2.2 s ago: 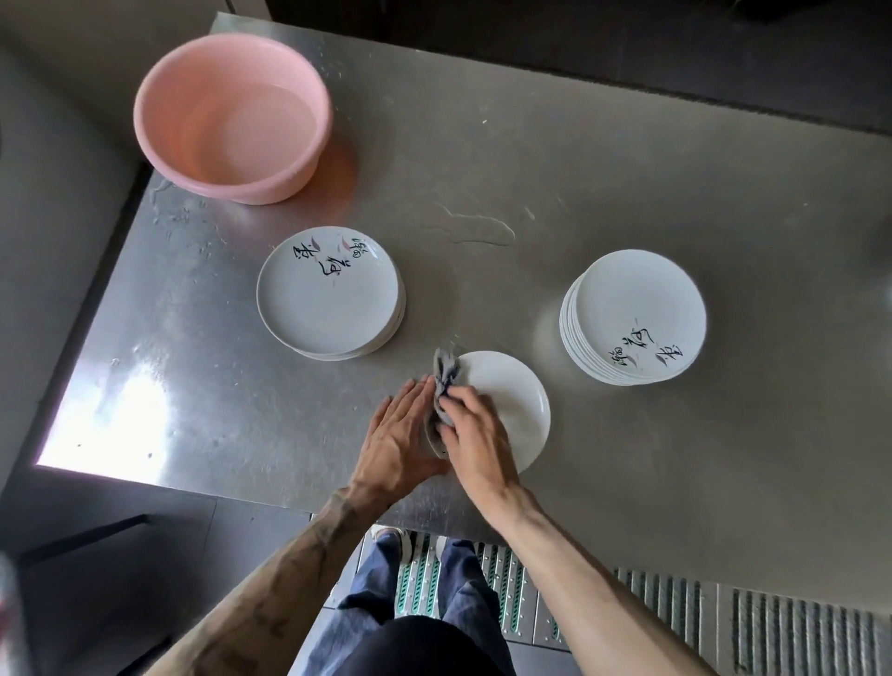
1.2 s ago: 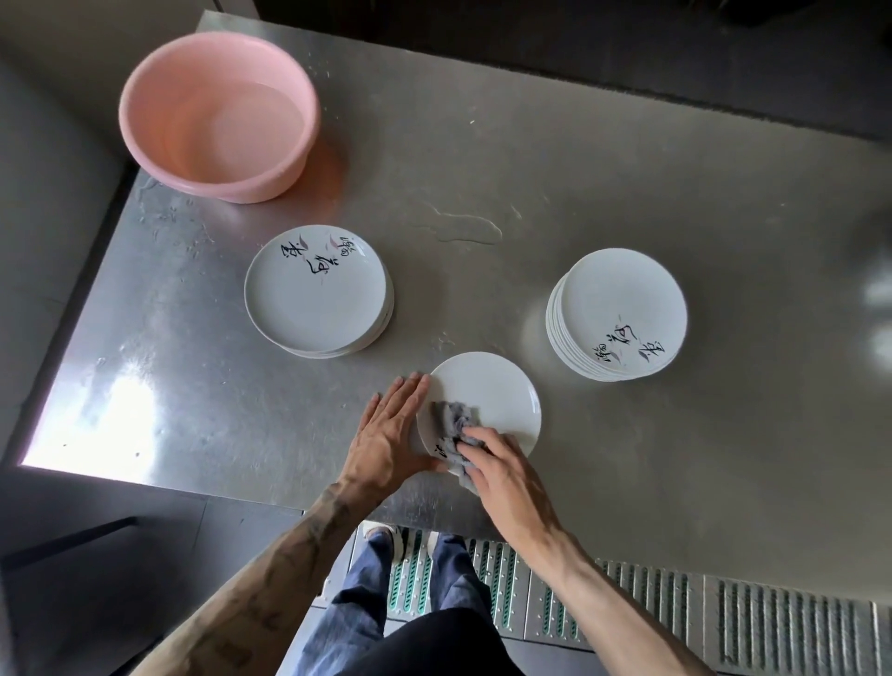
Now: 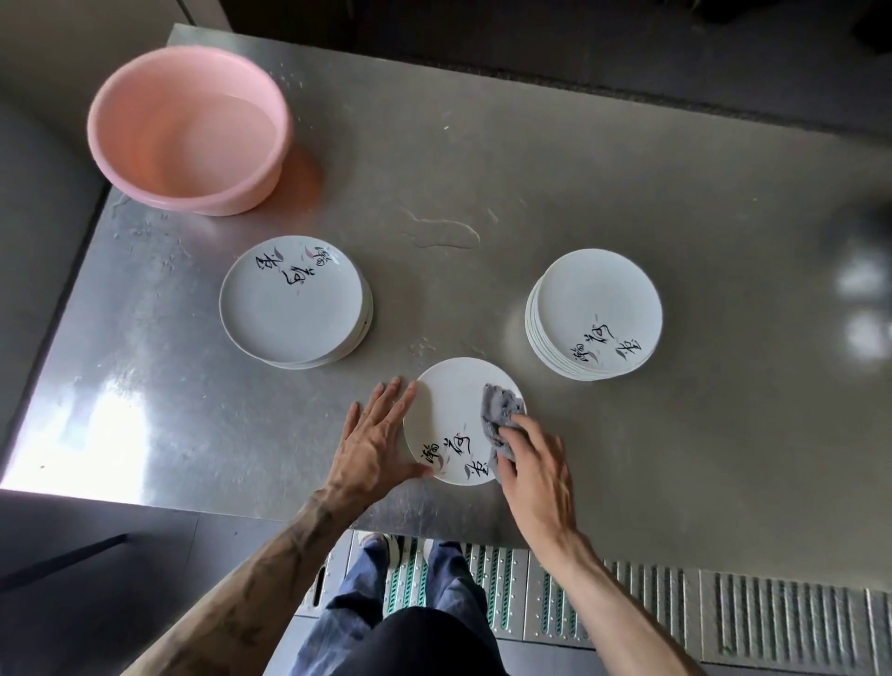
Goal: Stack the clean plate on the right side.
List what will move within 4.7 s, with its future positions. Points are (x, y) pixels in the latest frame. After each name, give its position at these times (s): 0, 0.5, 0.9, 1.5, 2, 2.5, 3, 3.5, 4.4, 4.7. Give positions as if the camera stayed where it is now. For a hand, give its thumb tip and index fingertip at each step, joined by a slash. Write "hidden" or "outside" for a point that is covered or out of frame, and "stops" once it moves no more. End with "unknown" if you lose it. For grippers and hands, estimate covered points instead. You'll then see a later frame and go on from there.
gray cloth: (500, 415) (491, 450) (534, 440) (497, 341) (466, 315) (443, 315) (532, 333) (453, 304) (516, 343) (511, 345)
white plate with calligraphy: (466, 421) (467, 417) (473, 413) (497, 404) (480, 400) (468, 395) (474, 359) (471, 348) (447, 334) (446, 311)
left hand: (430, 473)/(405, 378) (434, 469)/(407, 380) (449, 460)/(467, 415) (470, 402)/(484, 403) (436, 381)/(458, 384) (425, 375)/(446, 379) (421, 364)/(444, 359) (418, 349)/(448, 346) (385, 343)/(414, 328) (389, 326)/(418, 312)
right hand: (501, 463)/(504, 436) (487, 490)/(491, 469) (526, 466)/(536, 443) (495, 388)/(496, 354) (485, 360)/(489, 309) (465, 359)/(461, 307) (521, 348)/(541, 313) (446, 349)/(456, 306) (511, 374)/(522, 343) (494, 375)/(511, 348)

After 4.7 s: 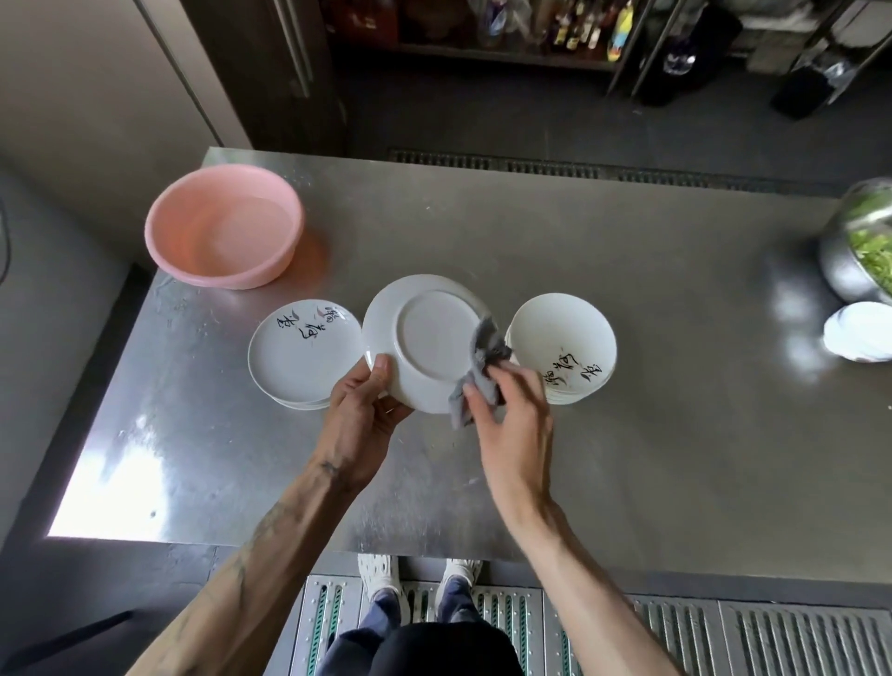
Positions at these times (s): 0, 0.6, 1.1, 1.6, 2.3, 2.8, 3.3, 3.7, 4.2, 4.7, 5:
gray cloth: (482, 365) (443, 366) (488, 360) (429, 325) (467, 344) (533, 344) (588, 349) (612, 367) (615, 379) (624, 398) (598, 370)
white plate with calligraphy: (431, 343) (429, 349) (435, 357) (453, 387) (465, 367) (486, 357) (524, 336) (562, 325) (570, 334) (566, 339) (563, 341)
left hand: (388, 356)/(410, 345) (393, 365)/(419, 360) (394, 373)/(417, 362) (420, 383)/(439, 383) (426, 371)/(447, 371) (458, 366)/(466, 383) (504, 361)/(520, 346) (536, 370)/(515, 323) (542, 377)/(519, 320) (537, 381)/(518, 325) (503, 374)/(486, 334)
right hand: (471, 388)/(483, 367) (435, 398)/(446, 370) (486, 381)/(492, 359) (432, 342)/(432, 314) (469, 380)/(473, 352) (534, 301)/(543, 344) (584, 330)/(586, 339) (612, 349)/(615, 363) (613, 366)/(612, 377) (633, 405)/(626, 407) (604, 374)/(600, 370)

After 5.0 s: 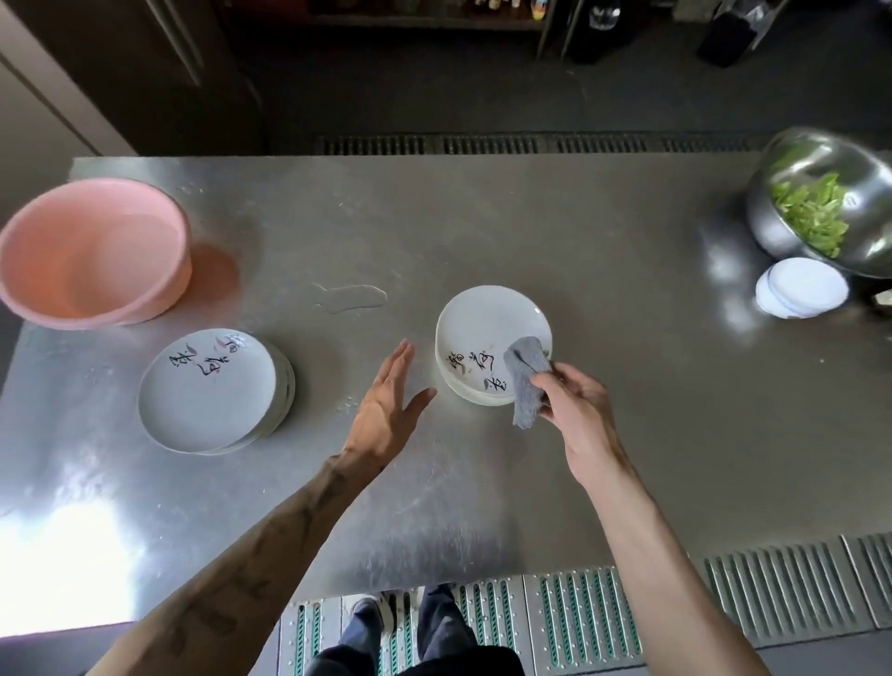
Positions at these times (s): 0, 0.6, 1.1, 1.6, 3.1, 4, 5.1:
gray cloth: (527, 376) (397, 381) (405, 394) (385, 417) (349, 434) (385, 415) (357, 492)
white plate with calligraphy: (208, 390) (217, 389) (213, 388) (368, 445) (383, 460) stops
left hand: (431, 389)/(410, 345) (178, 423)/(146, 409) (161, 419)/(134, 409) (310, 453)/(301, 430) (365, 509)/(332, 431) stops
right hand: (534, 379)/(528, 376) (408, 383)/(397, 378) (415, 397)/(409, 397) (388, 424)/(384, 417) (357, 462)/(352, 435) (388, 447)/(388, 419) (369, 515)/(356, 496)

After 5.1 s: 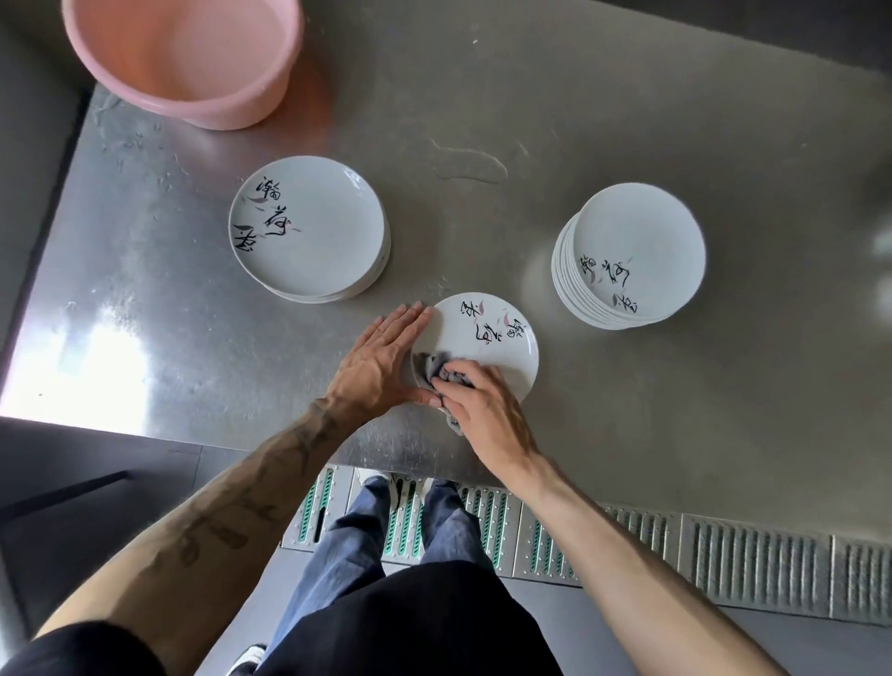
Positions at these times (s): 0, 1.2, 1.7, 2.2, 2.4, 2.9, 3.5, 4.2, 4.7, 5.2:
gray cloth: (439, 379) (481, 336) (460, 385) (439, 381) (486, 374) (476, 340) (516, 399) (575, 284) (529, 237) (486, 255)
white plate with calligraphy: (475, 355) (474, 362) (478, 359) (477, 361) (479, 361) (479, 360) (485, 359) (534, 339) (520, 343) (531, 342)
left hand: (445, 404)/(423, 307) (441, 406)/(430, 308) (446, 405)/(429, 307) (446, 407)/(430, 307) (443, 404)/(430, 308) (451, 404)/(433, 308) (462, 421)/(467, 348) (514, 331)/(514, 354) (483, 317)/(508, 322) (487, 320)/(512, 329)
right hand: (448, 405)/(438, 383) (519, 369)/(490, 347) (461, 412)/(460, 386) (446, 404)/(437, 385) (493, 403)/(486, 382) (491, 372)/(477, 349) (517, 409)/(523, 386) (578, 302)/(590, 272) (540, 281)/(534, 242) (512, 291)/(501, 252)

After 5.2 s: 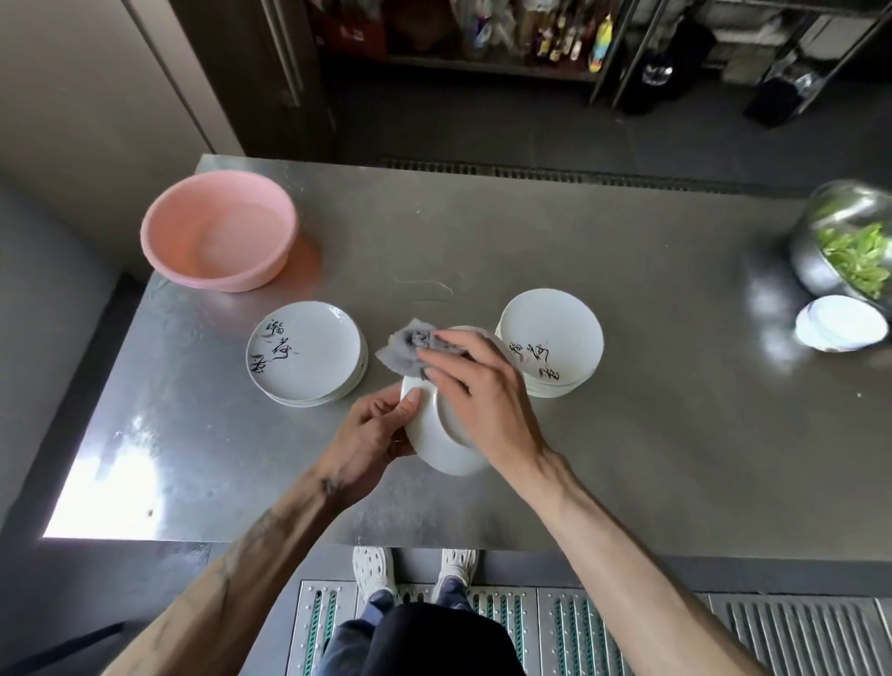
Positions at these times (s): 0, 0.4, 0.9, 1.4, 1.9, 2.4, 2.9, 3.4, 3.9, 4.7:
gray cloth: (415, 348) (499, 352) (410, 337) (459, 316) (485, 317) (407, 322) (431, 341) (417, 341) (485, 304) (460, 292)
white plate with calligraphy: (457, 401) (450, 389) (443, 367) (438, 378) (430, 358) (451, 345) (425, 329) (426, 330) (439, 350) (449, 358)
left hand: (423, 389)/(445, 395) (402, 383)/(430, 381) (397, 363)/(426, 361) (389, 373)/(417, 371) (380, 357)/(407, 352) (402, 346)/(427, 340) (384, 334)/(413, 333) (382, 335)/(411, 332) (393, 351)/(420, 349) (407, 355)/(433, 353)
right hand: (435, 368)/(425, 345) (498, 368)/(495, 349) (428, 373)/(420, 343) (483, 340)/(475, 316) (504, 339)/(499, 318) (427, 355)/(415, 326) (440, 374)/(437, 346) (432, 379)/(428, 347) (497, 322)/(489, 305) (476, 310)/(470, 289)

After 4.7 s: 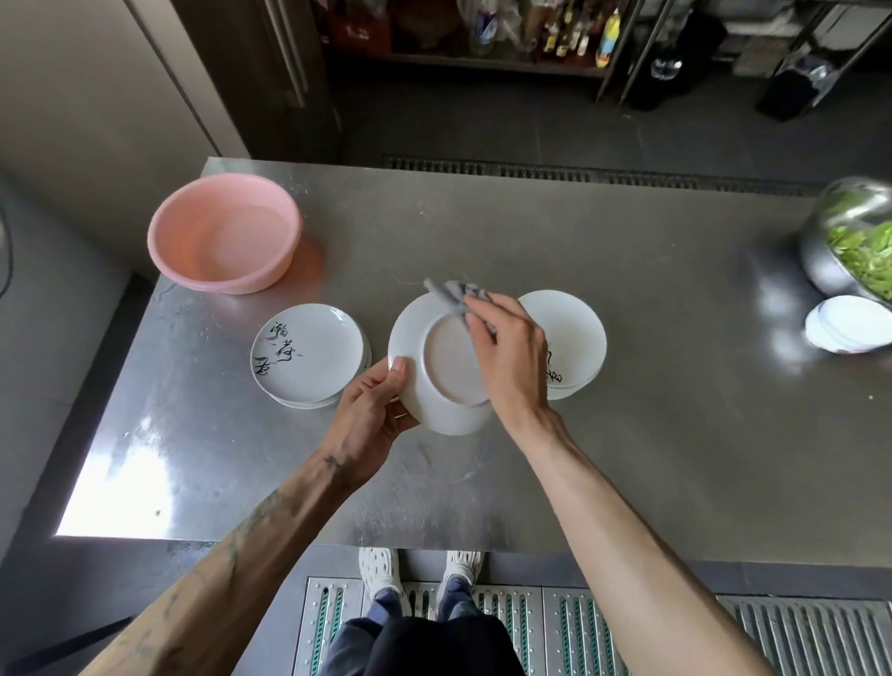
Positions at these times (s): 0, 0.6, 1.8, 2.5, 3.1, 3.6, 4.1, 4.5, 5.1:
gray cloth: (460, 297) (523, 340) (611, 343) (610, 356) (479, 355) (438, 379) (440, 373) (459, 420) (416, 406)
white plate with calligraphy: (449, 362) (481, 372) (560, 333) (555, 336) stops
white plate with calligraphy: (307, 354) (307, 354) (307, 354) (307, 354) (307, 354) (311, 356) (379, 379) (439, 449) (448, 442)
left hand: (406, 360)/(432, 358) (449, 368)/(469, 373) (544, 379)/(511, 320) (538, 385)/(515, 311) (320, 366)/(306, 343) (280, 379)/(251, 353) (332, 380)/(318, 365) (394, 439)/(405, 410) (437, 494)/(400, 407)
right hand: (476, 315)/(470, 294) (531, 311)/(533, 339) (601, 354)/(608, 331) (612, 360)/(614, 343) (481, 359)/(477, 341) (439, 382)/(434, 364) (441, 382)/(435, 364) (459, 443)/(459, 425) (422, 439)/(412, 416)

